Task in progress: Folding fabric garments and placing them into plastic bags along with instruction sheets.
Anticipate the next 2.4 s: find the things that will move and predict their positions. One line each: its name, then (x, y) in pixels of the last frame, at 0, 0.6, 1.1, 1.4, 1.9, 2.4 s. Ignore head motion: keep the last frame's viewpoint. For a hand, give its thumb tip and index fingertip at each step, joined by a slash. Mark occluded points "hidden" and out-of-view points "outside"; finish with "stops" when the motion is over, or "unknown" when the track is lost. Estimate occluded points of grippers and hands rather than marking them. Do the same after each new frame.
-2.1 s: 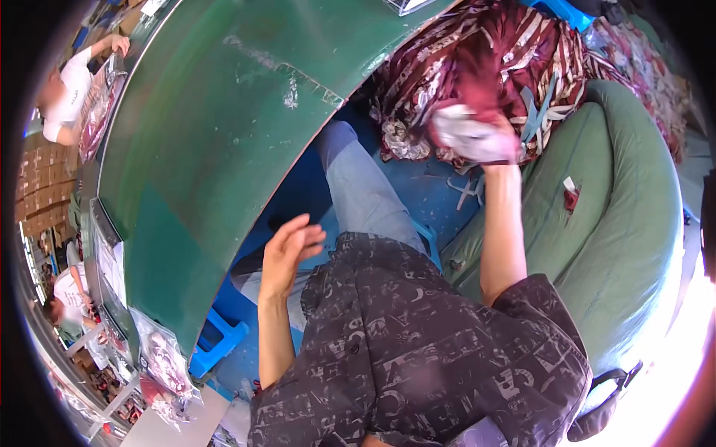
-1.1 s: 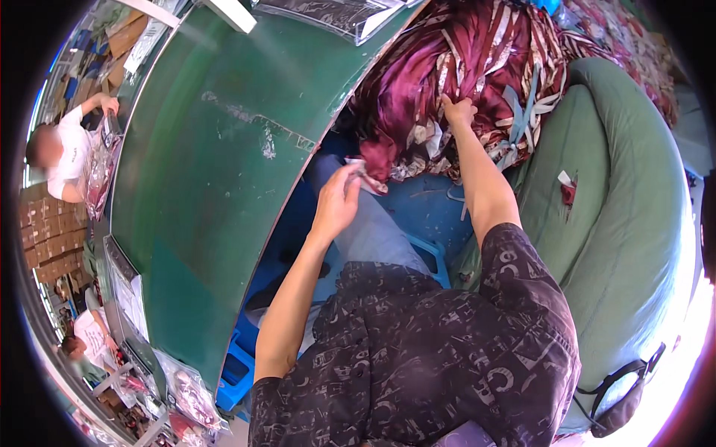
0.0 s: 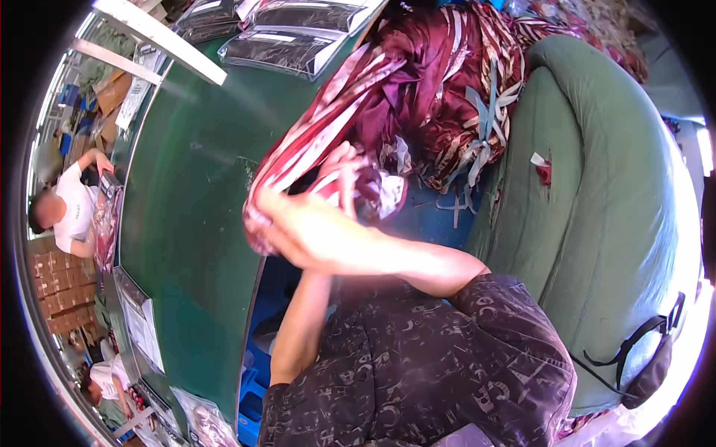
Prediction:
maroon satin garment with white-striped panels: (341, 117) (284, 188) (315, 251) (304, 290) (288, 338) (311, 346)
left hand: (334, 195)/(333, 180) (130, 437)/(141, 427) (162, 402)/(161, 370) (276, 362)/(257, 342) outside outside
right hand: (269, 217)/(279, 207) (396, 124)/(428, 119) (321, 237)/(327, 262) (257, 338)/(241, 337) (381, 202)/(350, 206) (390, 175)/(380, 176)

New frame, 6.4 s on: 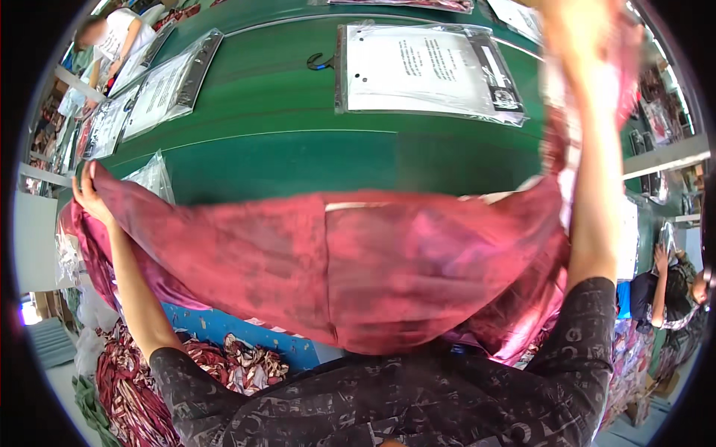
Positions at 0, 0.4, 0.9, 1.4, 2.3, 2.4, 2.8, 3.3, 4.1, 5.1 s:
maroon satin garment with white-striped panels: (358, 268) (348, 282) (331, 213) (360, 181) (337, 230) (330, 230) (325, 225) (249, 240) (315, 283) (235, 238)
left hand: (96, 173)/(91, 162) (111, 168)/(108, 160) (114, 170)/(111, 167) (106, 167)/(105, 159) (110, 167)/(107, 163) (110, 166)/(107, 163) (115, 177)/(115, 174) (96, 230)/(85, 223) unknown

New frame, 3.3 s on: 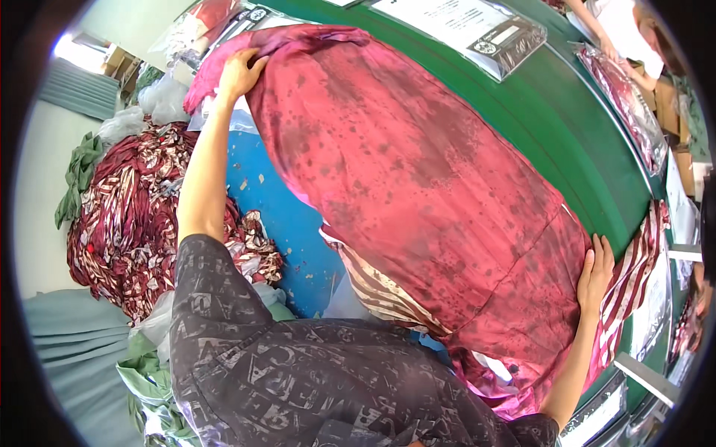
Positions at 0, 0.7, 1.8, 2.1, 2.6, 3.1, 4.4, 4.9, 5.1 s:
maroon satin garment with white-striped panels: (431, 212) (504, 313) (455, 220) (503, 280) (530, 316) (510, 289) (492, 297) (498, 291) (497, 282)
right hand: (592, 250)/(599, 237) (493, 223)/(542, 192) (520, 130)/(522, 108) (585, 290)/(581, 267) (635, 365)/(638, 358) (586, 355)/(587, 361) (503, 344)/(511, 343) (598, 343)/(615, 336) (577, 308)/(586, 277)

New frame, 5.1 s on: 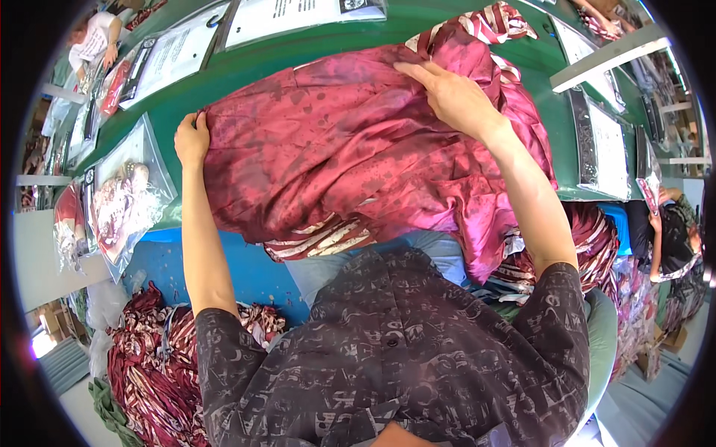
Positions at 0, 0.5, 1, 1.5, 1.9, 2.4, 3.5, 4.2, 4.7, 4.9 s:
maroon satin garment with white-striped panels: (369, 151) (355, 145) (373, 132) (377, 143) (379, 134) (383, 141) (385, 119) (372, 144) (364, 148) (356, 153)
left hand: (201, 114)/(191, 111) (180, 109)/(177, 114) (184, 100)/(185, 108) (187, 109)/(182, 112) (194, 67)/(184, 70) (269, 129)/(259, 106) (274, 126)/(265, 103) (233, 95)/(235, 92) (201, 124)/(199, 129) (192, 113)/(182, 124)
right hand: (442, 92)/(414, 68) (491, 103)/(497, 87) (574, 102)/(573, 91) (529, 90)/(537, 101) (531, 101)/(543, 106) (531, 96)/(537, 77) outside (481, 101)/(479, 75) (482, 90)/(472, 77) (476, 68)/(476, 51)

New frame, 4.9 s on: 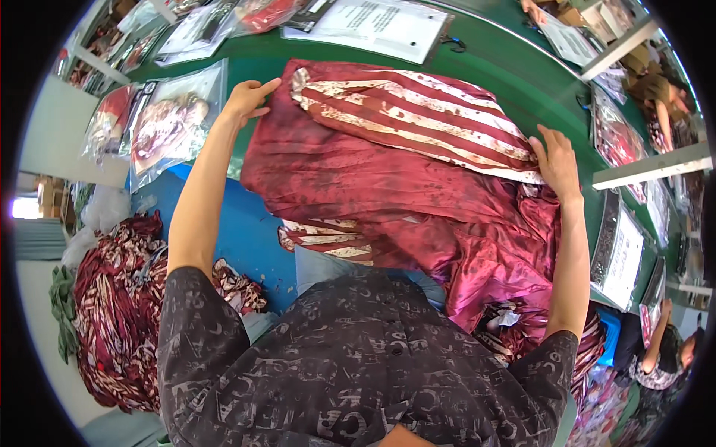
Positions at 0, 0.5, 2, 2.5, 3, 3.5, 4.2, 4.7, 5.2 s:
maroon satin garment with white-striped panels: (403, 179) (405, 182) (411, 183) (421, 198) (423, 198) (420, 178) (390, 164) (354, 162) (361, 157)
left hand: (276, 79)/(261, 84) (308, 82)/(300, 92) (295, 106)/(292, 106) (281, 87)/(278, 100) (290, 75)/(276, 80) (328, 46)/(310, 46) (289, 219)/(305, 221) (154, 217)/(167, 208) (347, 35)/(342, 18)
right hand: (533, 144)/(538, 129) (517, 155)/(535, 153) (561, 197)/(559, 190) (567, 190)/(571, 185) (562, 177)/(571, 186) (572, 166)/(579, 177) (467, 88)/(463, 69) (321, 98)/(317, 87) (362, 63)/(361, 54)

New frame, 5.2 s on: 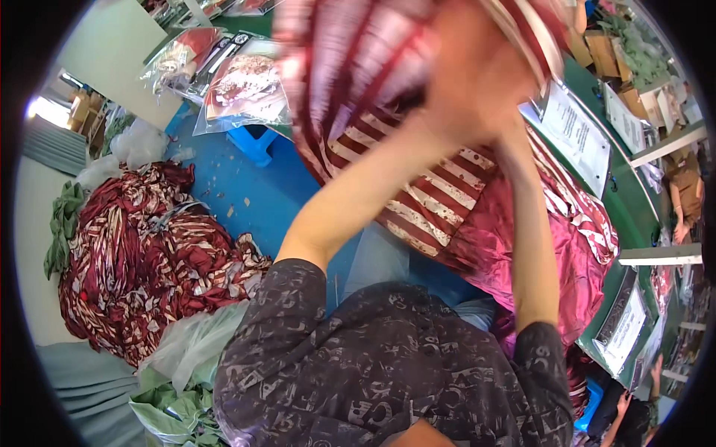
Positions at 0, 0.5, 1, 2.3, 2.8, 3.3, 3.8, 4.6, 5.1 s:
maroon satin garment with white-striped panels: (470, 184) (504, 208) (504, 212) (518, 227) (505, 223) (512, 220) (498, 209) (502, 224) (488, 210)
left hand: (516, 90)/(520, 76) (419, 192)/(427, 170) (394, 196)/(398, 194) (388, 87)/(373, 88) (422, 96)/(415, 70) (457, 131)/(457, 118) (421, 84)/(408, 79) (441, 165)/(446, 152) (445, 162)/(447, 147)
right hand: (484, 104)/(479, 93) (605, 242)/(595, 225) (637, 228)/(639, 205) (611, 331)/(606, 331) (621, 311)/(617, 320) (607, 303)/(604, 313) (605, 300)/(602, 312) (613, 298)/(614, 304) (614, 297)/(616, 300)

